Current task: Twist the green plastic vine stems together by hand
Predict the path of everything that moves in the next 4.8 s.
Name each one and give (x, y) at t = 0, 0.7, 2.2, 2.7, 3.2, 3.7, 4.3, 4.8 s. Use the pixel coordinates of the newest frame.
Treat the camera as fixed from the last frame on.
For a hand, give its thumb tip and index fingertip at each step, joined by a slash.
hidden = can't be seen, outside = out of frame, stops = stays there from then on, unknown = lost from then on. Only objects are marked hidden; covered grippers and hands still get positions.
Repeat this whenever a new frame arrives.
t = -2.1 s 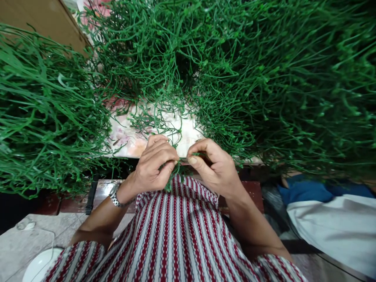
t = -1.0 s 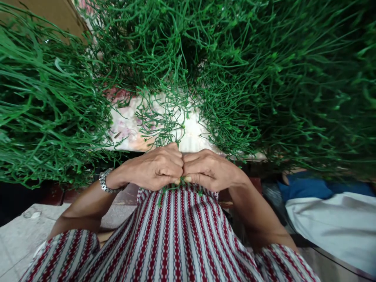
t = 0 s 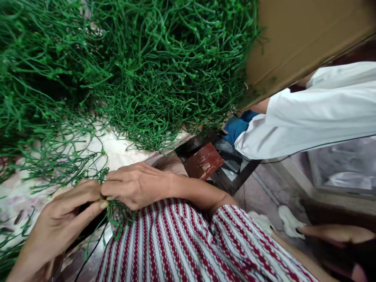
green plastic vine sprig bunch: (115, 210) (103, 221) (107, 198) (68, 208) (81, 191) (79, 187) (92, 187) (96, 188)
left hand: (102, 205)/(106, 202) (104, 214)/(94, 230) (97, 199)/(97, 209) (69, 220)/(66, 237) (58, 202)/(58, 199) (35, 232)/(50, 196) (80, 185)/(83, 189) (92, 185)/(94, 189)
right hand: (114, 189)/(111, 195) (114, 205)/(125, 208) (104, 206)/(126, 194) (126, 188)/(155, 185) (98, 169)/(102, 171) (106, 171)/(107, 165) (100, 184)/(102, 179) (103, 184)/(105, 181)

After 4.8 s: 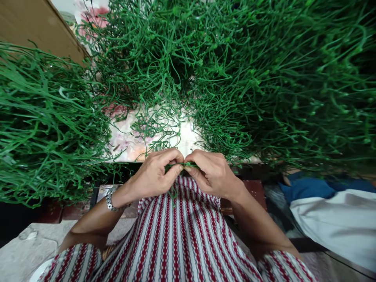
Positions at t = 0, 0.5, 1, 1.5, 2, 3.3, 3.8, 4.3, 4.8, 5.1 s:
green plastic vine sprig bunch: (181, 168) (180, 173) (161, 183) (182, 171) (183, 181) (179, 160) (187, 159) (183, 157) (177, 162) (172, 160)
small bundle of green stem pieces: hidden hidden (207, 164) (196, 156) hidden (194, 162) (200, 158) (201, 154) (196, 157) (192, 160)
left hand: (179, 164)/(180, 167) (177, 169)/(172, 179) (177, 170)/(174, 177) (179, 161)/(185, 162) (172, 176)/(167, 189) (178, 160)/(182, 153) (184, 154)/(183, 148) (179, 155)/(182, 154) (173, 160)/(175, 159) (166, 160)/(169, 160)
right hand: (187, 167)/(187, 165) (184, 173)/(189, 173) (199, 168)/(196, 173) (187, 160)/(179, 153) (195, 178)/(194, 183) (182, 166)/(180, 155) (194, 158)/(188, 146) (192, 154)/(186, 148) (187, 156)/(181, 156) (182, 158)/(178, 158)

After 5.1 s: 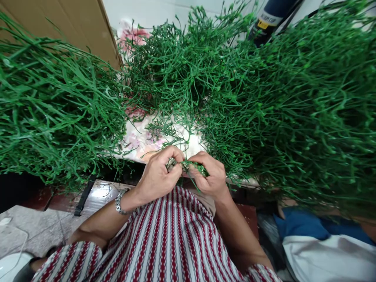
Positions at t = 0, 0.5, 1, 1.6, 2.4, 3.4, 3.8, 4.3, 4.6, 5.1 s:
green plastic vine sprig bunch: (182, 165) (181, 166) (178, 172) (172, 192) (176, 170) (180, 195) (174, 184) (169, 202) (159, 178) (166, 177)
small bundle of green stem pieces: (199, 168) (197, 169) (193, 170) (194, 194) (192, 170) (192, 193) (192, 182) (189, 198) (201, 169) (188, 170)
left hand: (176, 165)/(180, 164) (178, 164)/(178, 167) (178, 168)/(184, 167) (176, 186)/(169, 195) (181, 168)/(180, 162) (170, 189)/(167, 201) (178, 184)/(178, 186) (175, 202)/(161, 207) (170, 166)/(173, 171) (173, 164)/(172, 163)
right hand: (190, 165)/(187, 164) (183, 169)/(184, 165) (183, 172)/(184, 172) (185, 197)/(190, 201) (177, 172)/(181, 166) (184, 203)/(199, 197) (182, 186)/(186, 189) (180, 207)/(186, 209) (192, 172)/(190, 174) (173, 172)/(175, 170)

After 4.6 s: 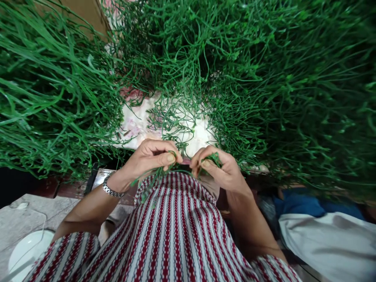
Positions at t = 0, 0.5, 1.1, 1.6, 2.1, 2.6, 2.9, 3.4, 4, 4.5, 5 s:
green plastic vine sprig bunch: (164, 170) (172, 168) (184, 166) (184, 167) (187, 179) (184, 181) (187, 173) (162, 172) (190, 173) (199, 153) (190, 155)
small bundle of green stem pieces: (213, 159) (197, 160) (202, 160) (198, 164) (202, 167) (199, 170) (202, 160) (208, 181) hidden hidden hidden
left hand: (177, 157)/(180, 162) (180, 154)/(178, 153) (191, 164)/(195, 158) (188, 161)/(187, 167) (193, 167)/(189, 168) (186, 157)/(184, 163) (190, 159)/(187, 160) (166, 138)/(165, 140) (189, 157)/(188, 160) (208, 149)/(211, 149) (190, 153)/(201, 148)
right hand: (202, 162)/(199, 164) (180, 163)/(181, 159) (188, 159)/(190, 160) (183, 174)/(194, 171) (193, 175)/(192, 175) (189, 178)/(187, 177) (190, 164)/(187, 164) (201, 183)/(200, 186) (270, 134)/(302, 108) (200, 162)/(199, 160) (202, 157)/(199, 156)

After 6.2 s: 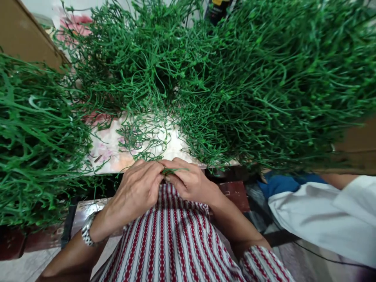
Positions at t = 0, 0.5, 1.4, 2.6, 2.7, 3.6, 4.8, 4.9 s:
green plastic vine sprig bunch: (167, 171) (167, 175) (163, 211) (162, 186) (161, 186) (161, 170) (166, 179) (158, 174)
left hand: (158, 177)/(165, 178) (159, 174)/(161, 183) (145, 203)/(141, 217) (153, 184)/(153, 193) (153, 183)/(152, 192) (159, 171)/(157, 178) (156, 183)/(154, 192) (157, 172)/(156, 179)
right hand: (169, 177)/(159, 169) (163, 180)/(170, 176) (163, 209)/(176, 212) (165, 189)/(167, 193) (166, 187)/(165, 191) (163, 174)/(165, 173) (181, 172)/(181, 175) (174, 168)/(172, 171)

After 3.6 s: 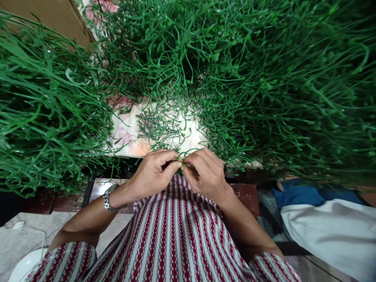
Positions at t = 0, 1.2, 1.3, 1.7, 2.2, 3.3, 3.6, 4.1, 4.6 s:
green plastic vine sprig bunch: (181, 161) (188, 171) (179, 164) (185, 148) (187, 183) (185, 183) hidden hidden hidden
tangled green plastic vine stems: (163, 125) (163, 125) (163, 125) (163, 125) (163, 125) (162, 117) (192, 91) (221, 61) (213, 121)
left hand: (179, 161)/(176, 168) (177, 173)/(174, 182) (179, 162)/(176, 169) (179, 151)/(176, 160) (174, 173)/(172, 183) (181, 177)/(187, 172) (186, 158)/(200, 143) (160, 116)/(164, 110) (157, 130)/(167, 126)
right hand: (183, 165)/(184, 165) (204, 166)/(202, 169) (196, 161)/(192, 163) (183, 153)/(184, 157) (196, 188)/(204, 192) (177, 118)/(175, 122) (205, 67)/(207, 87) (275, 32)/(255, 52) (234, 121)/(222, 117)

